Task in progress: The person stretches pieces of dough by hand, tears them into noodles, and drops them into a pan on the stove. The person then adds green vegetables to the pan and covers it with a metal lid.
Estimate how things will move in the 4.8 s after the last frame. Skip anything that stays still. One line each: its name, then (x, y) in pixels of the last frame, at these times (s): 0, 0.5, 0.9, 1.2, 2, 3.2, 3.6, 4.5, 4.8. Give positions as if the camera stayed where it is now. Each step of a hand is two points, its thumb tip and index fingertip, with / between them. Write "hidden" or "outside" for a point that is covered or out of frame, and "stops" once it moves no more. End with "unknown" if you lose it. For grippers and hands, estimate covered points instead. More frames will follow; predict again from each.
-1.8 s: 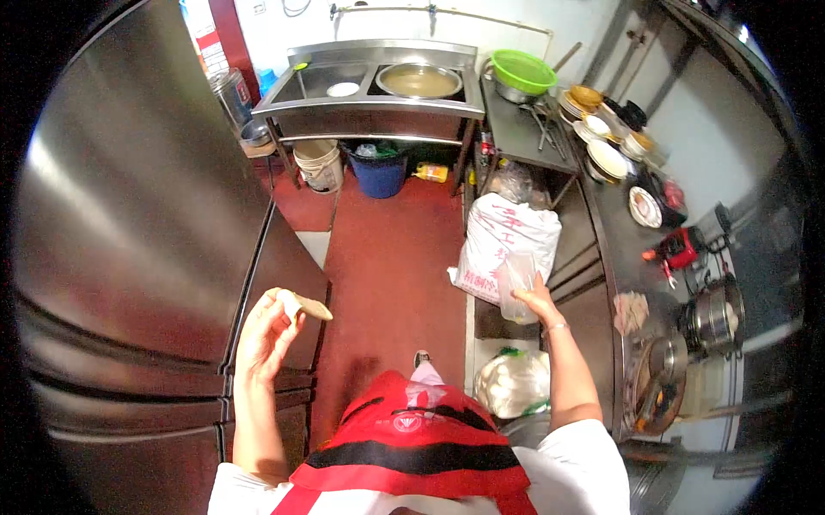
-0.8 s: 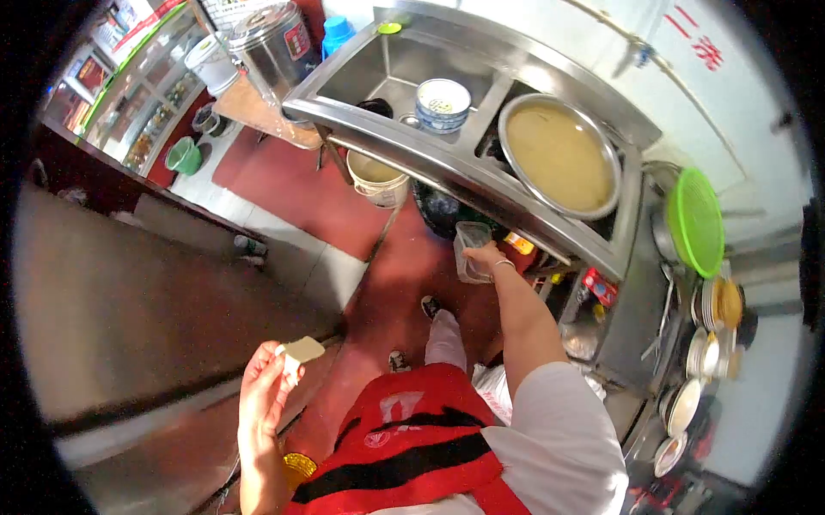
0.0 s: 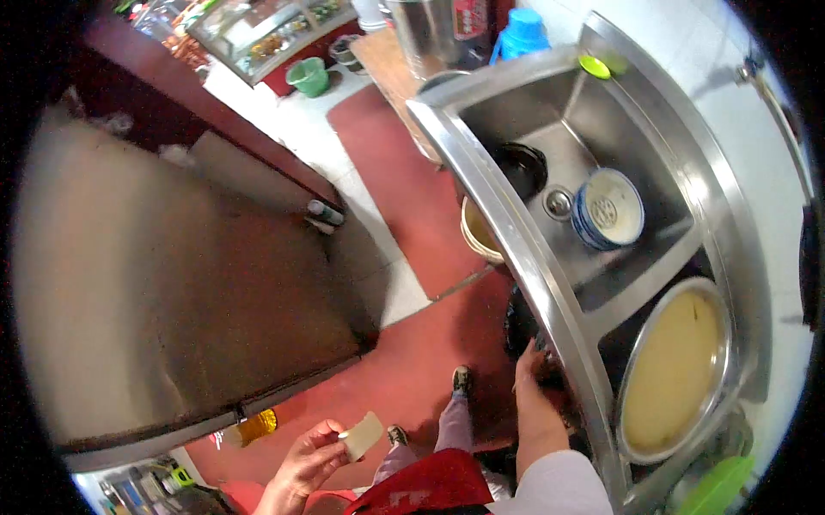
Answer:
strip of dough: (361, 436) (314, 475) (216, 506) outside outside (159, 511) (154, 493) (133, 496) (108, 470)
left hand: (342, 445)/(340, 435) (299, 486)/(298, 478) (220, 510)/(217, 501) outside outside outside outside (131, 494)/(132, 493) (107, 471)/(107, 470)
right hand: (529, 337)/(545, 344) (346, 424)/(325, 433) (207, 500)/(201, 494) (179, 513)/(178, 509) (133, 473)/(136, 473) (121, 462)/(125, 463) (123, 444)/(126, 446) (127, 455)/(127, 456) (110, 451)/(112, 451)

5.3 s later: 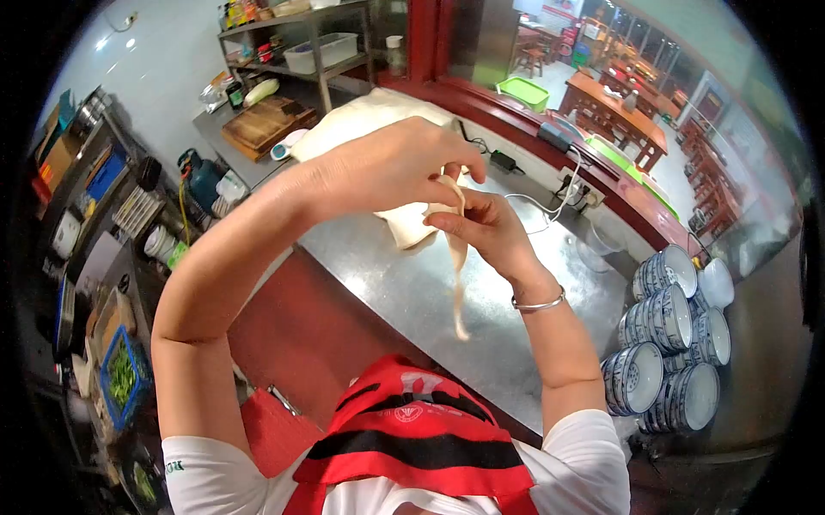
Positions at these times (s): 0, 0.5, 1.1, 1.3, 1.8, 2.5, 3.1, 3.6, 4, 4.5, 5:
strip of dough: (458, 251) (417, 181) (412, 158) (419, 158) (423, 153) (427, 151) (418, 121) (400, 117) (393, 126) (394, 132) (406, 124)
left hand: (453, 193)/(467, 181) (420, 125)/(440, 118) (423, 133)/(434, 148) (440, 128)/(451, 146) (432, 155)/(451, 163) (444, 140)/(463, 155) (419, 69)/(446, 84) (404, 51)/(427, 55) (398, 40)/(423, 45) (394, 52)/(423, 61) (396, 139)/(428, 160)
right hand: (432, 223)/(434, 220) (429, 139)/(420, 148) (440, 102)/(440, 107) (439, 90)/(444, 97) (459, 62)/(458, 67) (451, 46)/(449, 59) (471, 66)/(428, 93) (391, 134)/(387, 139) (380, 152)/(376, 159) (383, 131)/(368, 146) (425, 73)/(414, 82)

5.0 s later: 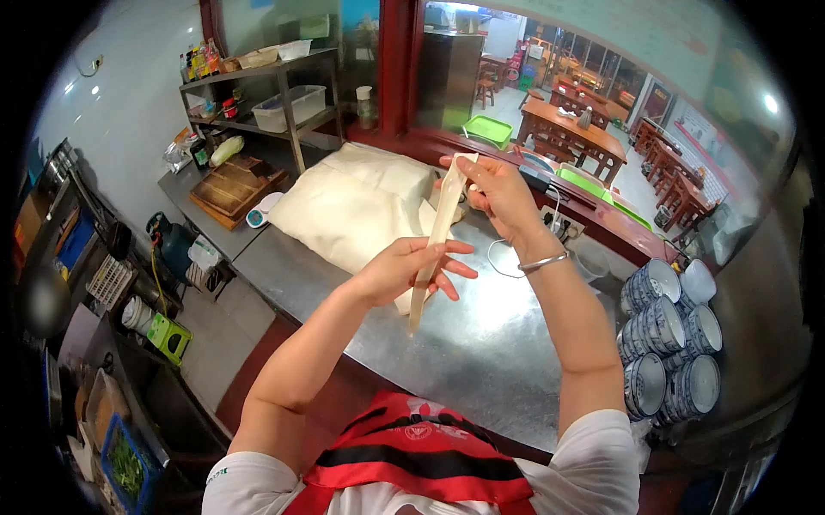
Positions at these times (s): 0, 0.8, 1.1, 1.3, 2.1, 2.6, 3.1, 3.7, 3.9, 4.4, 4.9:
strip of dough: (445, 216) (404, 264) (344, 295) (287, 343) hidden hidden hidden hidden hidden hidden hidden
left hand: (440, 235)/(468, 252) (369, 214)/(442, 219) (273, 231)/(341, 215) (221, 286)/(258, 265) unknown
right hand: (462, 159)/(444, 166) (432, 196)/(400, 226) (372, 299)/(352, 340) (325, 392)/(314, 404) unknown

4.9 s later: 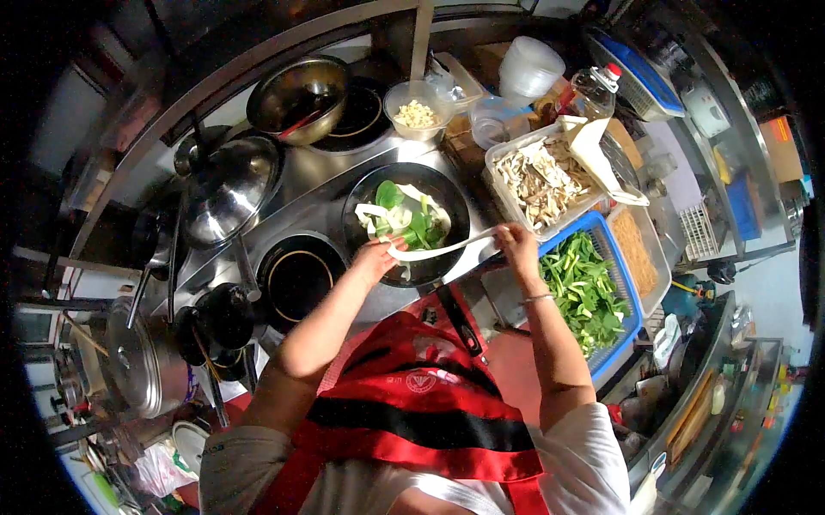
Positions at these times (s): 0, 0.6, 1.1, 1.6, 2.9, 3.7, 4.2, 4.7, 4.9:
strip of dough: (436, 251) (414, 255) hidden hidden (413, 257) (413, 257) (413, 257) hidden hidden
domed metal lid: (231, 189) (231, 189) (231, 189) (231, 189) (231, 189) (227, 190) (200, 268) (397, 260) (410, 246)
left hand: (390, 240)/(394, 235) (397, 258)/(387, 256) (438, 238)/(439, 232) (436, 244)/(440, 240) (247, 172)/(240, 165) (210, 164)/(198, 154) (167, 239)/(147, 228) (397, 236)/(374, 212) (420, 229)/(396, 207)
right hand: (500, 229)/(498, 230) (483, 200)/(454, 209) (469, 229)/(447, 227) (446, 248)/(446, 245) (486, 252)/(488, 251) (501, 399)/(501, 396) (496, 360)/(492, 357) (514, 370)/(510, 363) (524, 383)/(521, 376)

